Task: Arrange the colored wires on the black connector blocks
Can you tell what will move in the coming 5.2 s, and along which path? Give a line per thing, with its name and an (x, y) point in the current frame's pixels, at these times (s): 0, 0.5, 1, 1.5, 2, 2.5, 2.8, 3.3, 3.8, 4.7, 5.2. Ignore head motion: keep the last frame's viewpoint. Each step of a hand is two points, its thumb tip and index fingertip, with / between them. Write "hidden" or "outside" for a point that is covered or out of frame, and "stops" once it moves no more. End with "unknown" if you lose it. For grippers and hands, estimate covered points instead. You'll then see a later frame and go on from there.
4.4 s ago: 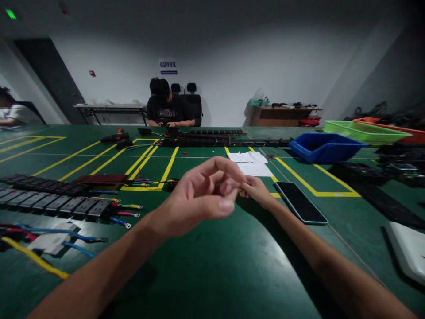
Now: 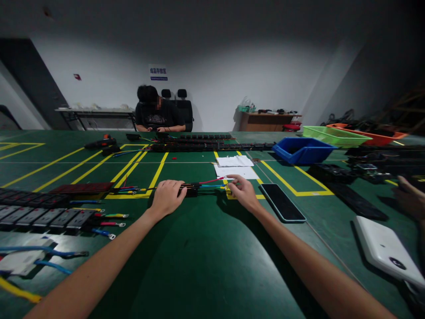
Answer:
right hand: (229, 183)/(226, 178) (229, 183)/(226, 181) (231, 184)/(227, 179) (229, 187)/(228, 185) (222, 186)/(222, 175) (223, 187)/(222, 174) (225, 184)/(226, 183) (223, 184)/(221, 180) (226, 185)/(223, 183) (226, 185)/(226, 189) (225, 188)/(221, 187)

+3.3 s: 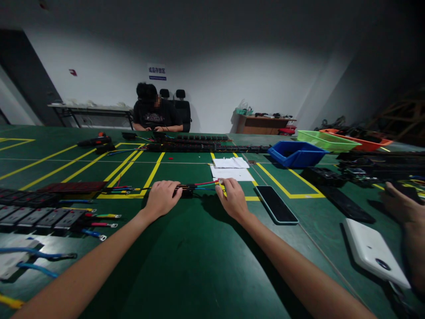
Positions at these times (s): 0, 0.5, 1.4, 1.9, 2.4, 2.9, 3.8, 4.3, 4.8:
right hand: (218, 186)/(217, 182) (221, 186)/(219, 185) (222, 186)/(221, 190) (220, 189)/(216, 189) (223, 188)/(219, 181) (223, 188)/(220, 183) (217, 190)/(217, 176) (222, 185)/(223, 187) (221, 187)/(219, 178)

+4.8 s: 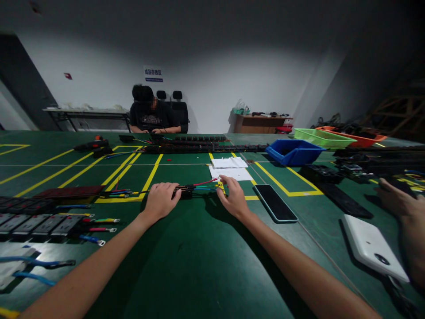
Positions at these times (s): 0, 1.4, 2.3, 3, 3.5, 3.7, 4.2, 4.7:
right hand: (220, 188)/(218, 178) (221, 188)/(218, 181) (220, 190)/(217, 188) (216, 189)/(218, 189) (218, 186)/(220, 188) (219, 185)/(221, 189) (222, 187)/(222, 193) (224, 185)/(220, 183)

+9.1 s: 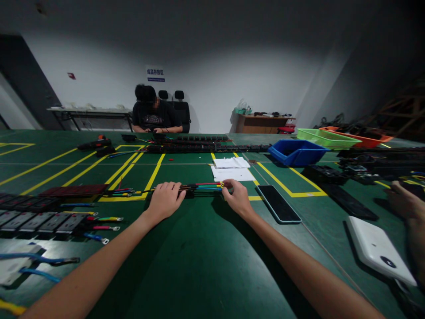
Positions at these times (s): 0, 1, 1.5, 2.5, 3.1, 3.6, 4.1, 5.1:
right hand: (225, 188)/(222, 184) (224, 187)/(222, 187) (223, 187)/(220, 187) (223, 184)/(224, 191) (221, 188)/(224, 193) (223, 184)/(222, 197) (226, 182)/(223, 193) (222, 185)/(223, 180)

